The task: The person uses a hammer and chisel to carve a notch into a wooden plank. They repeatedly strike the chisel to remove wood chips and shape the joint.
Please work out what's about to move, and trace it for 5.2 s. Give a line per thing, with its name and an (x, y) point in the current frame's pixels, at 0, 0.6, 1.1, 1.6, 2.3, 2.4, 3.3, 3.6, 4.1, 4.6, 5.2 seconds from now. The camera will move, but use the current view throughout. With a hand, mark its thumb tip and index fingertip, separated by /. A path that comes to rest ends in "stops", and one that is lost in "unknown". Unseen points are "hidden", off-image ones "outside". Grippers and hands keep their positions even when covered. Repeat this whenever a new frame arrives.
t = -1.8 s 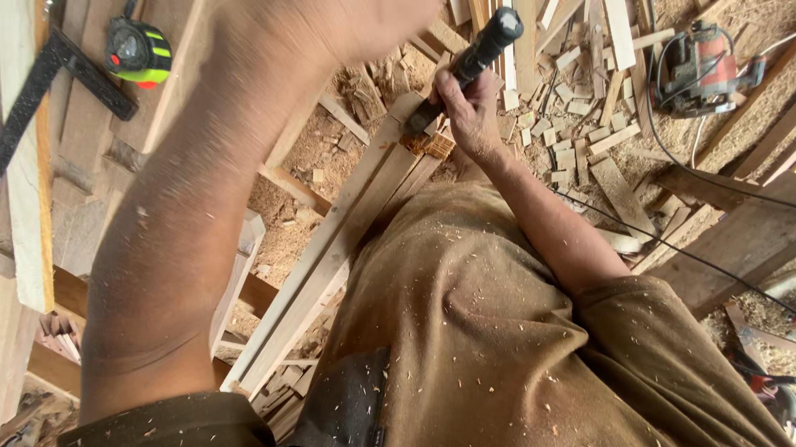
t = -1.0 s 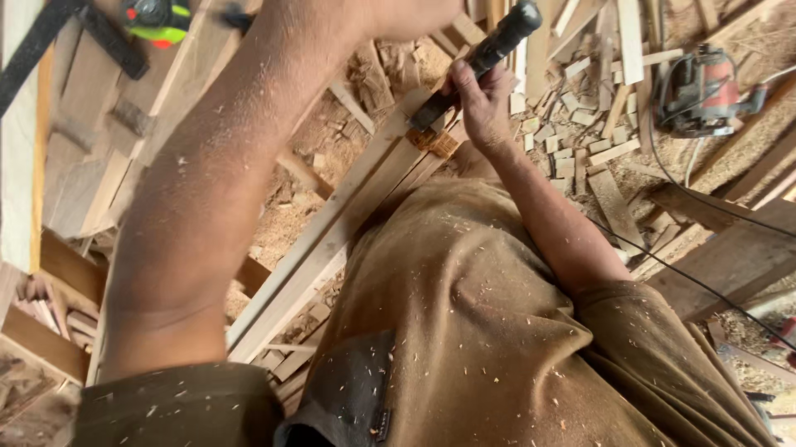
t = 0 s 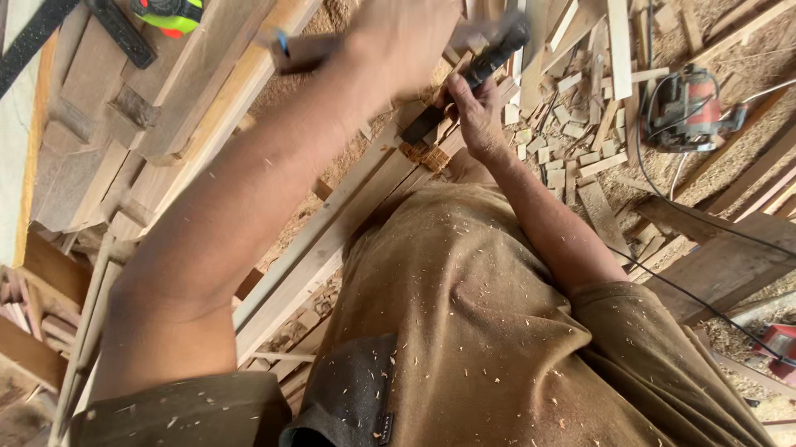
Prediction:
claw hammer: (373, 45) (319, 223) (317, 215) (321, 208) (366, 162) (362, 162) (412, 132) (378, 167) (402, 88) (393, 103) (482, 44)
black-handled chisel: (465, 82) (455, 106) (511, 64) (498, 73) (529, 48) (512, 46) hidden hidden (541, 9) (506, 32) (510, 6)
long notched wooden plank: (317, 248) (317, 248) (317, 248) (281, 261) (318, 225) (316, 225) (341, 213) stops
left hand: (389, 56)/(400, 41) (351, 248)/(320, 223) (335, 232)/(313, 208) (339, 224)/(316, 220) (385, 179)/(359, 168) (381, 178)/(358, 170) (419, 152)/(384, 119) (385, 188)/(367, 169) (398, 155)/(385, 135) (436, 82)/(412, 75) (461, 45)/(458, 24)
right hand: (456, 72)/(457, 70) (441, 102)/(438, 102) (486, 65)/(490, 51) (474, 89)/(482, 85) (501, 42)/(508, 40) (487, 43)/(493, 43) (460, 140)/(430, 73) (454, 109)/(441, 63) (493, 25)/(476, 11) (499, 85)/(465, 47) (486, 35)/outside

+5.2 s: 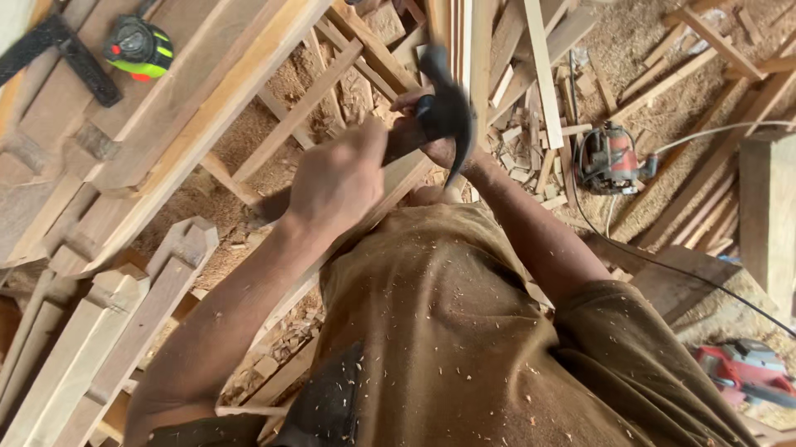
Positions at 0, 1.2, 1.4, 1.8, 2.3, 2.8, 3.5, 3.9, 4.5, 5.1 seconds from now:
claw hammer: (392, 143) (413, 10) outside outside (351, 195) (340, 205) (373, 197) (410, 190) (320, 229) (321, 242)
black-handled chisel: (423, 107) (495, 60) (491, 65) (521, 64) (470, 164) (506, 134) (470, 143) (436, 143) (420, 192) (505, 169)
right hand: (407, 126)/(402, 99) (495, 31)/(483, 46) (479, 48)/(473, 66) (499, 80)/(494, 74) (441, 168)/(442, 151) (485, 132)/(490, 128) (444, 152)/(446, 153) (420, 158)/(419, 152) (398, 208)/(395, 196) (468, 168)/(475, 168)

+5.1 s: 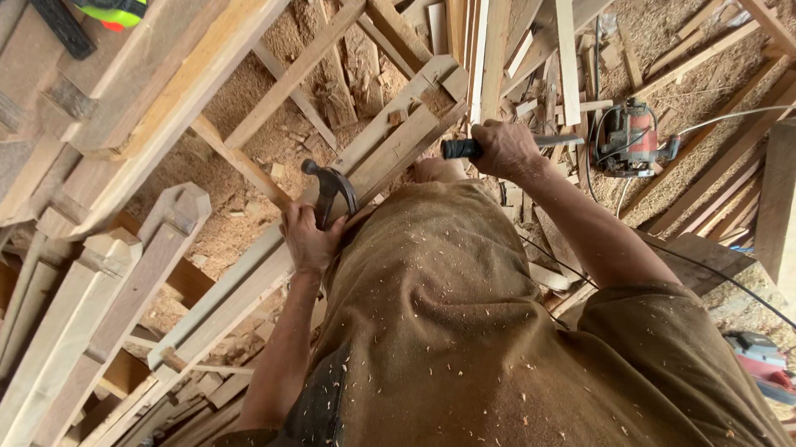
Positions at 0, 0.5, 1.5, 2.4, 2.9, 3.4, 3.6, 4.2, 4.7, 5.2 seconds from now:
claw hammer: (323, 209) (322, 217) (350, 242) (349, 251) (333, 258) (351, 244) (362, 232) (326, 266) (332, 246) (361, 217)
black-handled chisel: (507, 144) (413, 147) (387, 145) (395, 133) (394, 128) (395, 125) (394, 125) (394, 127) (394, 126) (400, 124)
left hand: (347, 219)/(318, 212) (346, 216)/(323, 222) (353, 236)/(353, 246) (355, 225)/(365, 235) (345, 237)/(353, 253) (367, 215)/(372, 222) (376, 205)/(371, 205) (338, 243)/(348, 255) (349, 214)/(352, 222) (364, 205)/(364, 208)
right hand: (471, 141)/(478, 141) (376, 173)/(369, 155) (366, 172)/(362, 163) (373, 159)/(370, 150) (373, 159)/(369, 148) (367, 158)/(366, 145) (366, 161)/(365, 146) (376, 161)/(373, 146) (372, 161)/(369, 147) (371, 165)/(361, 146)

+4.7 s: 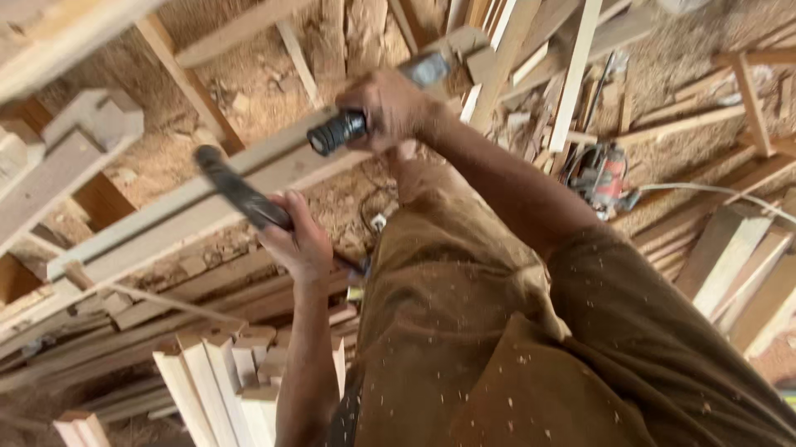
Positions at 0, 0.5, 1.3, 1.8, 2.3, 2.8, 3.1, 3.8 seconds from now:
claw hammer: (276, 217) (318, 192) (313, 174) (305, 118) (323, 121) (312, 149) (293, 135) (289, 121)
black-handled chisel: (378, 106) (386, 105) (393, 97) (391, 56) outside (566, 7) (493, 75) (485, 60)
left hand: (303, 188)/(305, 197) (324, 180)/(324, 182) (330, 159)/(328, 163) (317, 128)/(306, 128) (349, 157)/(322, 96) (328, 180)/(299, 135) (316, 173)/(291, 139) (320, 146)/(292, 131)
right hand: (345, 136)/(346, 119) (343, 140)/(337, 116) (360, 119)/(355, 98) (337, 71)/(345, 64) outside (532, 1)/outside (454, 59)/(467, 43) (461, 43)/(475, 27)

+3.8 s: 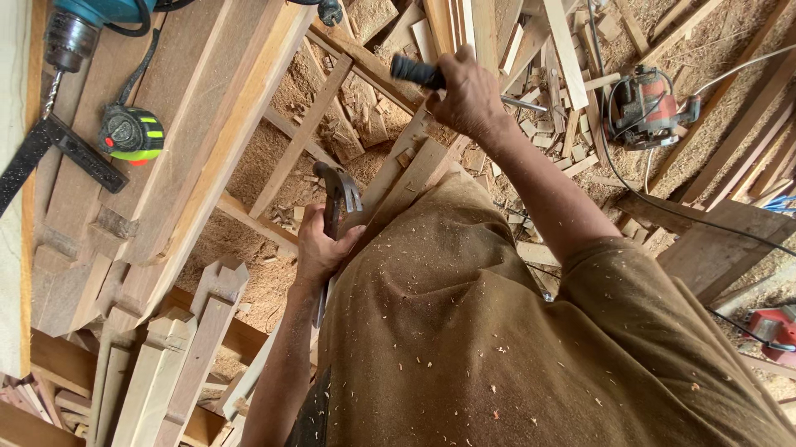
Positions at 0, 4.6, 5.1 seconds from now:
claw hammer: (332, 221) hidden (334, 44)
black-handled chisel: (463, 86) (454, 64) (443, 71)
right hand: (435, 85)/(439, 66) (432, 45)/(436, 61) (423, 47)/(429, 66)

